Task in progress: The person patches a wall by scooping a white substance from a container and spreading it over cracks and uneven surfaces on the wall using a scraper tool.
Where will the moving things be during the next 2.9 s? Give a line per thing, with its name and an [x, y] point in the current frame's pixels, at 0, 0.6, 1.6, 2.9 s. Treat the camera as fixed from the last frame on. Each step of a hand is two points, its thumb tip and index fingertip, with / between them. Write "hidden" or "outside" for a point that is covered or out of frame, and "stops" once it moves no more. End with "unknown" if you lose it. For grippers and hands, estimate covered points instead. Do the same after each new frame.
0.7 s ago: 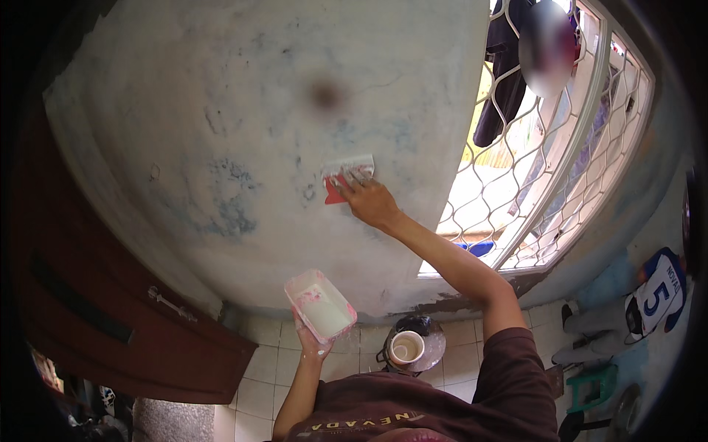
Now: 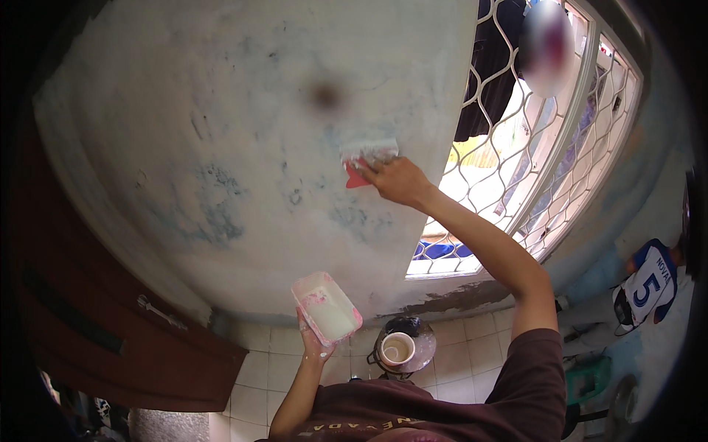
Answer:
red plastic scraper: [366, 159] [357, 107] [371, 233] [277, 167]
pink rectangular putty container: [326, 308] [326, 308] [322, 304] [241, 311]
left hand: [298, 306]/[321, 294] [295, 308]/[319, 295] [293, 304]/[317, 292] [217, 316]/[234, 303]
right hand: [380, 171]/[357, 157] [369, 124]/[350, 102] [387, 230]/[369, 217] [292, 178]/[269, 161]

